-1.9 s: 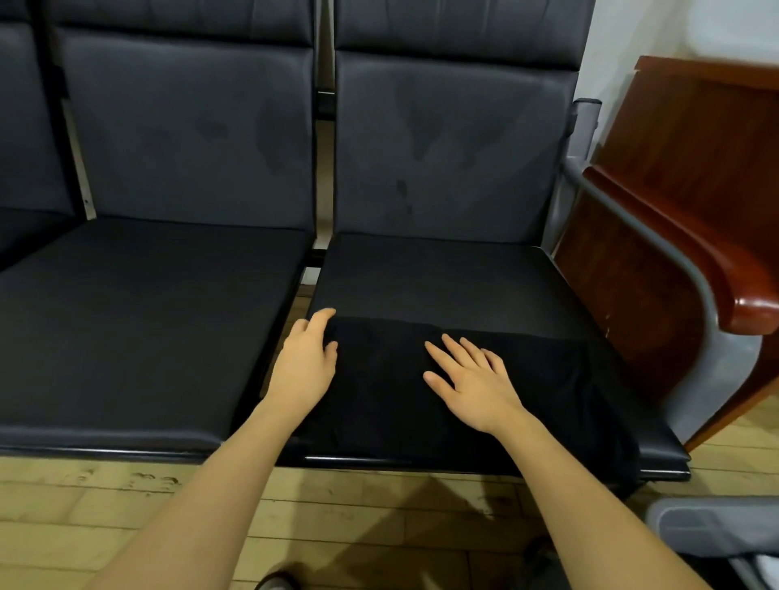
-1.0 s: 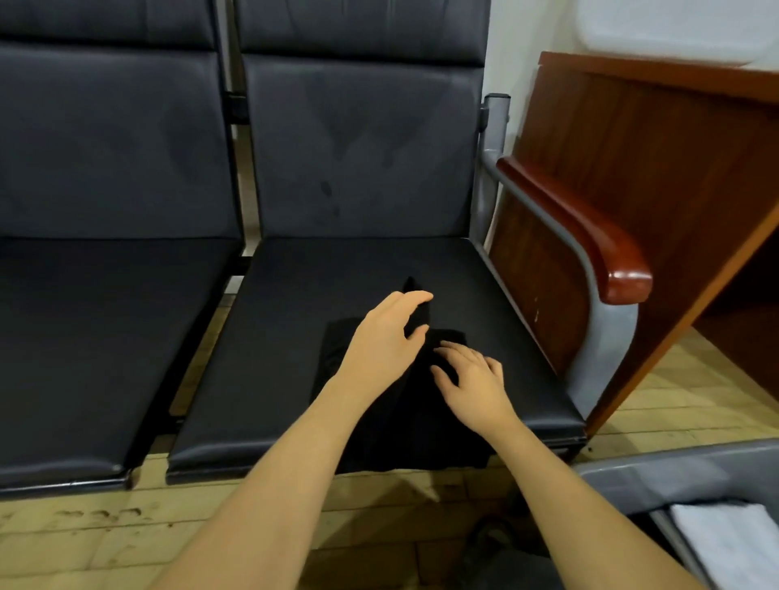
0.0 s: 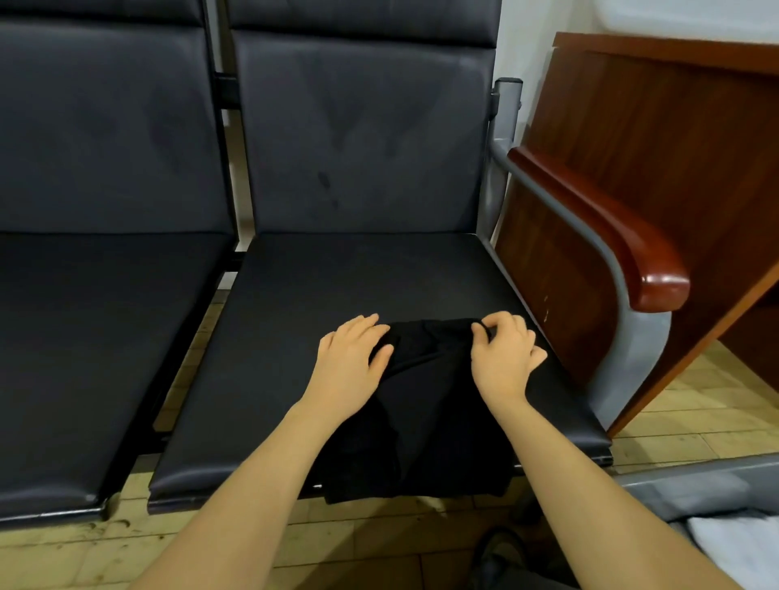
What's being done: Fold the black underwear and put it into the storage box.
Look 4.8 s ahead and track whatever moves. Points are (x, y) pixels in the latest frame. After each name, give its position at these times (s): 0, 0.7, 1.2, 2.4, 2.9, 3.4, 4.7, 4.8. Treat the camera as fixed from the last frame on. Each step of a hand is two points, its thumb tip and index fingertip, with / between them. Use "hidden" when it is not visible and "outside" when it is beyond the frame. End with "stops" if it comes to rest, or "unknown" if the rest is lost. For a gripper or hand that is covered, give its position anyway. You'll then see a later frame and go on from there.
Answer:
black underwear: (420, 411) (411, 404) (404, 396) (399, 368) (399, 367) (401, 367) (403, 370) (397, 372)
left hand: (387, 341)/(389, 318) (380, 344)/(378, 318) (370, 381)/(365, 346) (370, 379)/(365, 339) (391, 388)/(392, 365) (362, 366)/(364, 366) (317, 378)/(321, 376) (306, 401)/(310, 401)
right hand: (481, 321)/(482, 324) (431, 341)/(441, 323) (395, 354)/(405, 326) (422, 371)/(426, 341) (457, 380)/(459, 366) (464, 384)/(475, 395) (500, 375)/(484, 369) (500, 403)/(486, 398)

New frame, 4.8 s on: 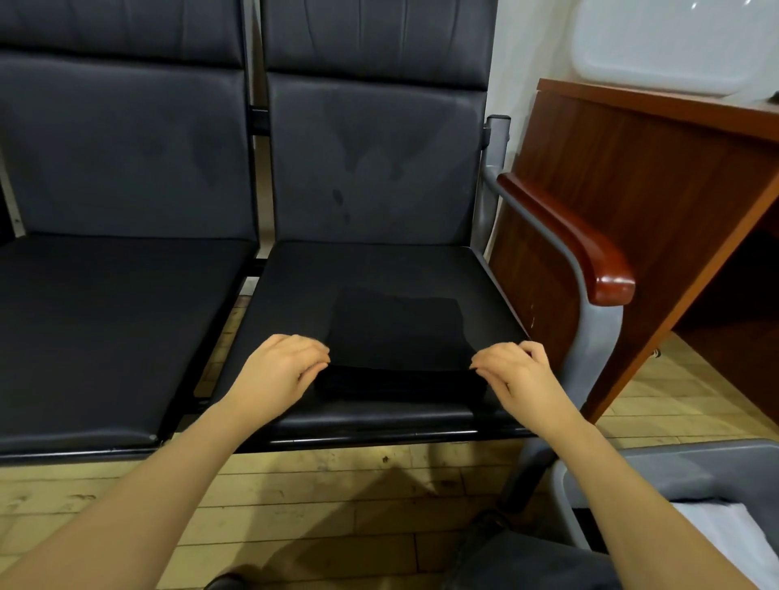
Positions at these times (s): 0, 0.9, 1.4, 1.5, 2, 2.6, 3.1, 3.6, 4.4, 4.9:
black underwear: (398, 348) (404, 348) (400, 346) (400, 346) (400, 351) (429, 339) (655, 404) (717, 550) outside outside
left hand: (325, 367)/(327, 370) (375, 318)/(382, 314) (388, 327)/(381, 297) (391, 333)/(382, 301) (363, 322)/(356, 292) (392, 294)/(395, 267) (578, 348)/(582, 314) (650, 510)/(639, 477) (633, 581)/(616, 533) (704, 518)/(700, 486)
right hand: (482, 377)/(470, 372) (438, 313)/(457, 288) (431, 293)/(430, 273) (407, 305)/(404, 285) (434, 331)/(439, 299) (485, 304)/(476, 277) (703, 356)/(690, 321) (735, 519)/(713, 486) (687, 581)/(674, 568) outside

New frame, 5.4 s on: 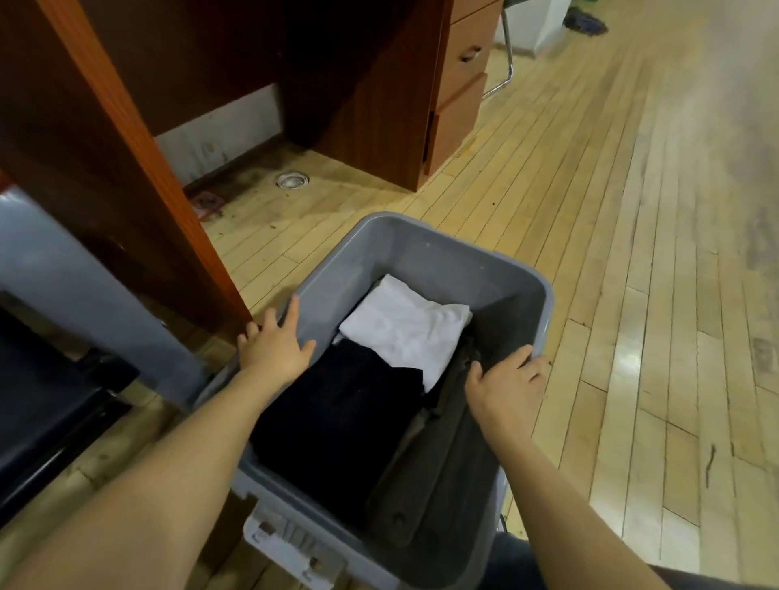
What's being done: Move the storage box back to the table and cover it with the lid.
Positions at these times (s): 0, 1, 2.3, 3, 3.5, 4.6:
gray plastic storage box: (383, 401) (385, 403) outside outside outside outside
right hand: (478, 362)/(532, 346) (481, 348)/(523, 321) unknown

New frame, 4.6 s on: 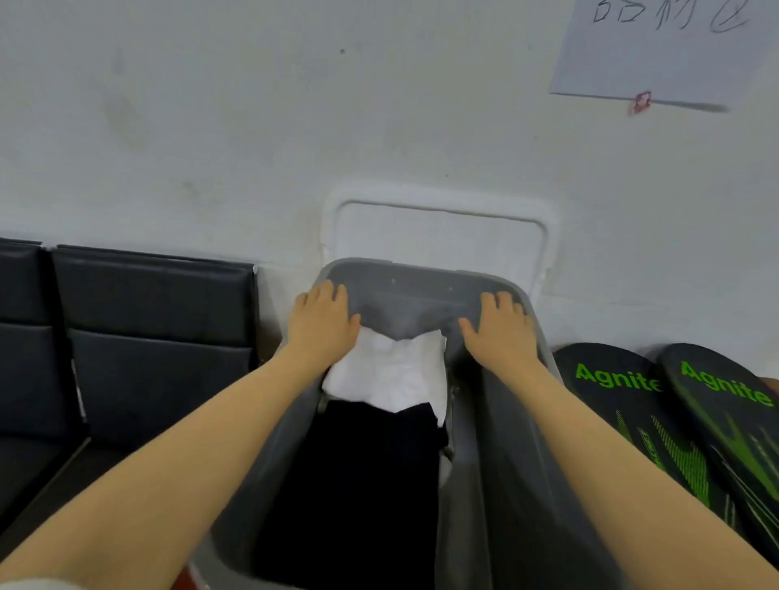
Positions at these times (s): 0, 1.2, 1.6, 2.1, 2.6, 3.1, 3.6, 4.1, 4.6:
gray plastic storage box: (408, 444) (406, 555) stops
white plastic box lid: (438, 241) (447, 268) (460, 206) (498, 173) (478, 264) (387, 331) (407, 348) (394, 346) (421, 400)
left hand: (356, 313)/(338, 285) (393, 206)/(392, 186) (400, 101)/(398, 73) outside (377, 109)/(353, 83) (273, 293)/(260, 268) (296, 372)/(301, 330) (322, 477)/(330, 413) outside/(322, 499)
right hand: (464, 316)/(486, 295) (430, 221)/(442, 204) (449, 117)/(464, 93) outside (461, 123)/(483, 55) (346, 322)/(358, 288) (359, 399)/(364, 373) (418, 485)/(417, 442) (460, 573)/(455, 507)

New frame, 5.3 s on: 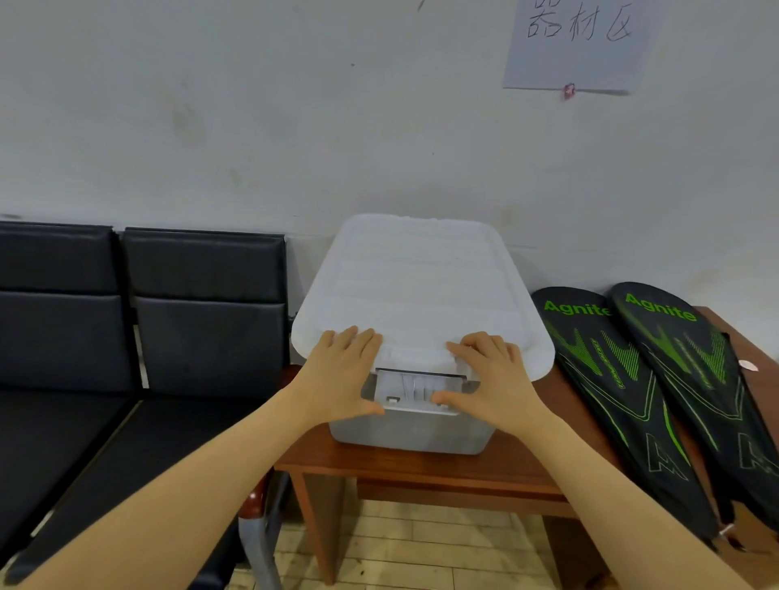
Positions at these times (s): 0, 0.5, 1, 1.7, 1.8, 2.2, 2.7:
white plastic box lid: (421, 294) (422, 295) (419, 292) (417, 293) (417, 289) (419, 282) (418, 275)
left hand: (388, 407)/(379, 329) (383, 368)/(368, 350) (378, 292)/(377, 279) (405, 218)/(403, 217) (408, 212)/(401, 219) (415, 219)/(414, 224) (415, 216)/(408, 225)
right hand: (431, 393)/(443, 349) (436, 378)/(448, 348) (442, 296)/(445, 283) (442, 219)/(444, 215) (438, 221)/(440, 217) (438, 220)/(441, 217) (436, 219)/(436, 222)

